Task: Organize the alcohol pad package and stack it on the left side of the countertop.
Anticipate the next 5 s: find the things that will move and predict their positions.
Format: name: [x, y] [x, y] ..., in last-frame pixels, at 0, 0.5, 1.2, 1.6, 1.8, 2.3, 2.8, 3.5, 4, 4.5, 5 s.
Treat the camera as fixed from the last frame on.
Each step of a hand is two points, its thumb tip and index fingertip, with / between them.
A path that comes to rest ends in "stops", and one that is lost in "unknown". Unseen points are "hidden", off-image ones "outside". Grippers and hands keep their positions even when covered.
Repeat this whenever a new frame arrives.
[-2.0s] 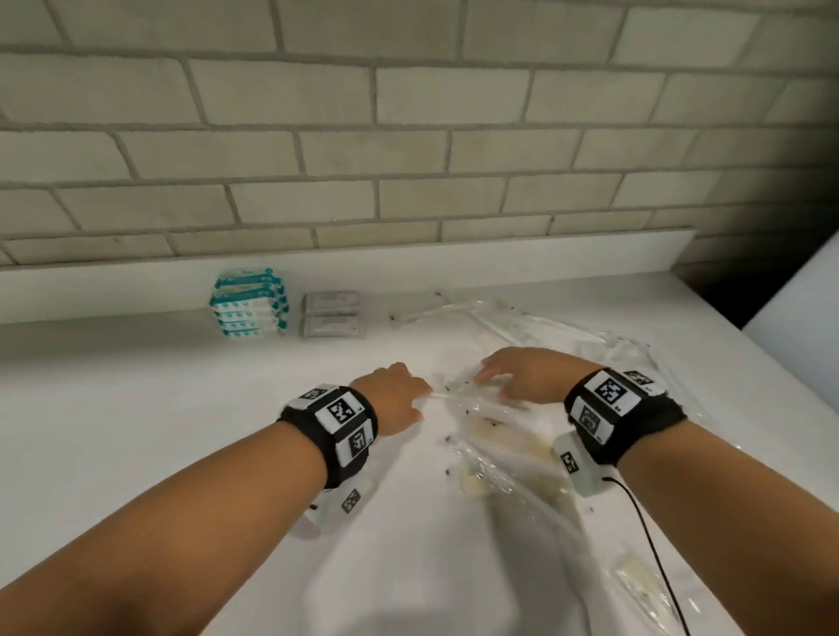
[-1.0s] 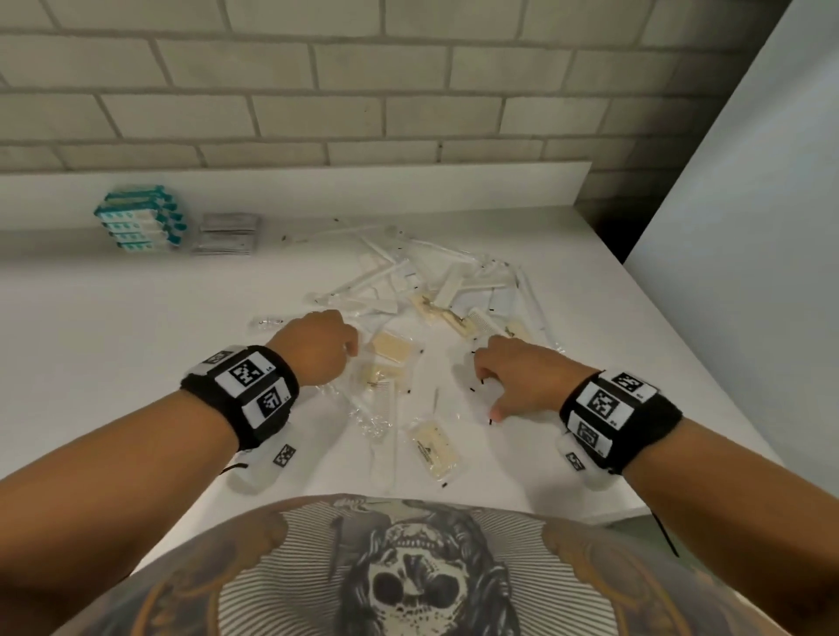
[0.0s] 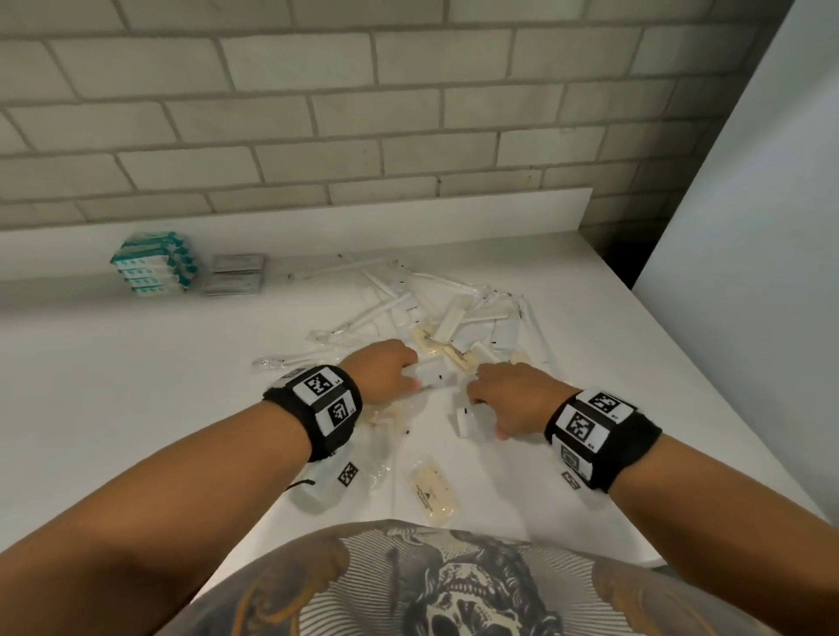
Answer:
first stack of white alcohol pad packets: [469, 417] [471, 424] [473, 426] [477, 423] [477, 424] [459, 334] [357, 331] [235, 323] [243, 324] [268, 329] [259, 320]
left hand: [418, 378]/[410, 368] [380, 350]/[379, 344] [425, 366]/[410, 338] [428, 375]/[404, 340] [429, 372]/[405, 356] [430, 319]/[420, 319] [354, 318]/[367, 310] [242, 320]/[262, 307] [253, 333]/[260, 310] [265, 332]/[282, 322] [232, 305]/[268, 327]
right hand: [499, 428]/[472, 402] [502, 427]/[482, 399] [505, 424]/[489, 404] [507, 426]/[490, 404] [507, 428]/[492, 404] [458, 349]/[468, 336] [370, 333]/[376, 323] [316, 310]/[268, 280] [277, 311]/[280, 315] [269, 331]/[284, 312] [273, 303]/[263, 292]

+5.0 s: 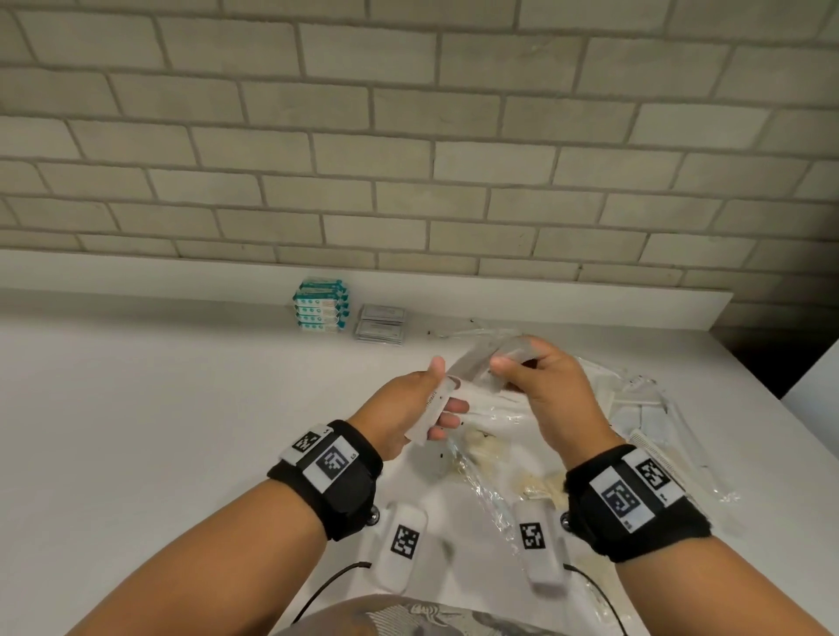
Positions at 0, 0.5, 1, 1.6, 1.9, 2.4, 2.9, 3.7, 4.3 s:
first stack of white alcohol pad packets: [469, 376] [470, 376] [505, 369] [479, 385] [469, 374] [447, 399] [425, 384] [416, 351] [441, 370]
left hand: [446, 360]/[463, 383] [466, 372]/[464, 358] [444, 354]/[464, 354] [459, 377]/[438, 388] [478, 356]/[487, 368] [467, 392]/[478, 390] [442, 359]/[449, 370] [426, 341]/[426, 344] [457, 349]/[472, 351]
right hand: [490, 365]/[486, 354] [473, 387]/[467, 372] [498, 367]/[495, 348] [479, 382]/[485, 380] [457, 384]/[476, 315] [437, 445]/[432, 327] [443, 393]/[436, 336] [520, 414]/[477, 399] [435, 406]/[408, 322]

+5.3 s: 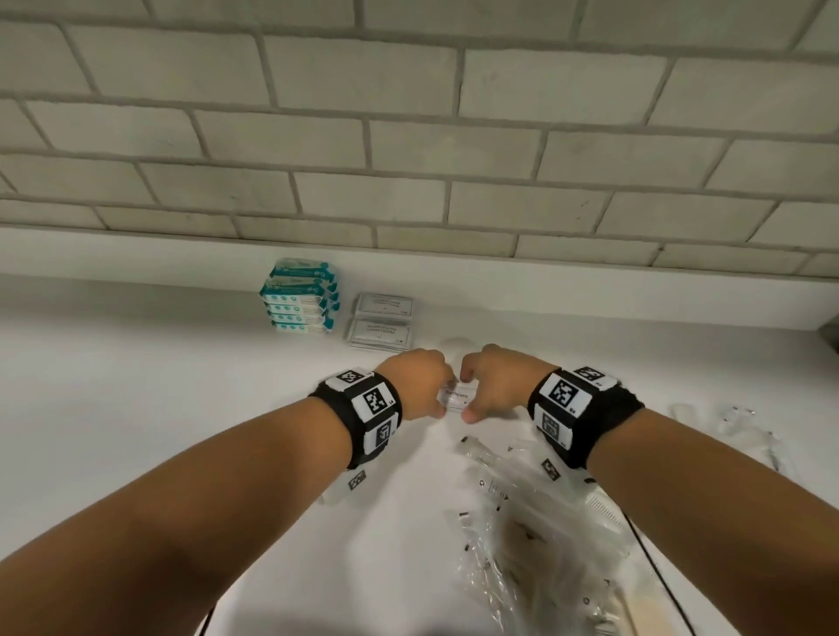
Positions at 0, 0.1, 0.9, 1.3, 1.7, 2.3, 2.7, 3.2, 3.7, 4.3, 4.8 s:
first stack of white alcohol pad packets: [456, 396] [461, 395] [462, 302] [463, 309] [456, 309] stops
left hand: [445, 408]/[452, 384] [448, 404]/[454, 381] [441, 311]/[445, 285] [446, 295]/[433, 283] [429, 285]/[430, 299] [455, 272]/[435, 287] [545, 477]/[549, 433] [458, 515]/[457, 478] [497, 520]/[509, 497] [630, 527]/[641, 515] [665, 551]/[671, 530]
right hand: [465, 415]/[468, 383] [477, 419]/[474, 383] [474, 313]/[472, 302] [478, 310]/[484, 298] [489, 303]/[488, 301] [503, 302]/[495, 300] [635, 447]/[632, 422] [697, 572]/[655, 531] [714, 627]/[663, 577] [756, 612]/[690, 587] outside/[782, 496]

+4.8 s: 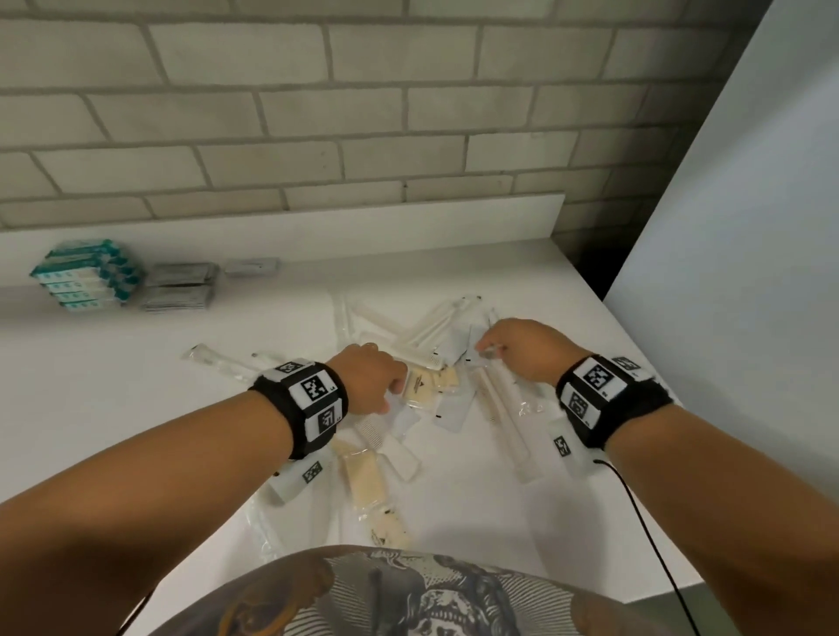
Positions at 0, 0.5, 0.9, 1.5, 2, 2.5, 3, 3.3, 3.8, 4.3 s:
second stack of white alcohol pad packets: [461, 346] [470, 344] [472, 336] [480, 305] [487, 331] [476, 330] [456, 318] [385, 327] [295, 350] [192, 377]
left hand: [391, 402]/[401, 388] [389, 432]/[398, 409] [400, 438]/[405, 402] [479, 327]/[462, 313] [468, 336]/[469, 322] [470, 351]/[449, 325] [456, 342]/[453, 332] [403, 342]/[413, 323] [323, 344]/[337, 341] [259, 380]/[275, 351]
right hand: [504, 348]/[477, 346] [495, 356]/[493, 345] [500, 342]/[491, 338] [483, 412]/[458, 389] [500, 415]/[482, 397] [504, 417]/[471, 381] [493, 431]/[469, 376] [461, 434]/[463, 378] [434, 412]/[445, 393] [330, 362]/[295, 368]

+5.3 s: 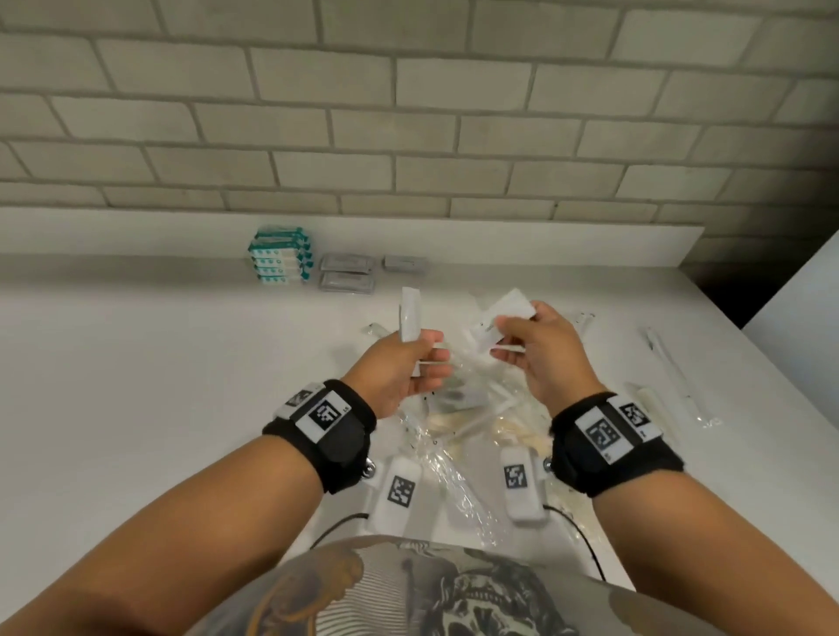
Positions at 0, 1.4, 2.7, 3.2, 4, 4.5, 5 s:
second stack of white alcohol pad packets: [412, 321] [427, 314] [419, 327] [421, 341] [417, 289] [416, 297] [410, 277]
left hand: [432, 332]/[443, 335] [439, 317]/[456, 327] [428, 307]/[448, 310] [441, 307]/[455, 309] [404, 275]/[401, 255] [406, 302]/[408, 290] [404, 291]/[396, 285]
right hand: [498, 320]/[503, 313] [488, 301]/[477, 297] [409, 342]/[434, 269] [408, 380]/[391, 263] [429, 296]/[427, 299] [416, 293]/[436, 296] [416, 293]/[416, 284]

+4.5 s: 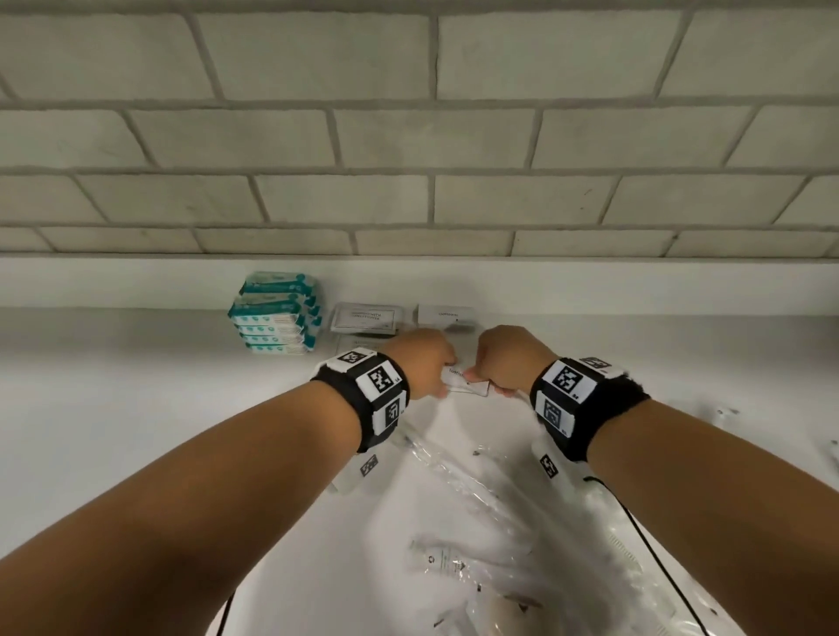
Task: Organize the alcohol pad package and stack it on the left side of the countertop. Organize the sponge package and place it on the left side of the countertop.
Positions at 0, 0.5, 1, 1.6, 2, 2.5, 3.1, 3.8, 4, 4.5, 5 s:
second stack of white alcohol pad packets: [464, 382] [455, 349] [448, 349] stops
bunch of wrapped beige sponges: [511, 612] [511, 612] [511, 612] [511, 612] [511, 612] [528, 616] [536, 605] [531, 632] [716, 593] outside outside
left hand: [450, 387]/[450, 362] [446, 370]/[435, 356] [440, 361]/[430, 346] [453, 482]/[460, 445] [505, 623]/[515, 614] outside/[525, 580] outside/[519, 611] outside/[503, 620] outside/[540, 585] outside outside
right hand: [464, 372]/[493, 379] [463, 371]/[462, 353] [464, 364]/[465, 352] [536, 487]/[546, 483] outside/[571, 612] outside/[705, 635] outside/[644, 627] outside/[701, 579] outside/[730, 591] outside outside

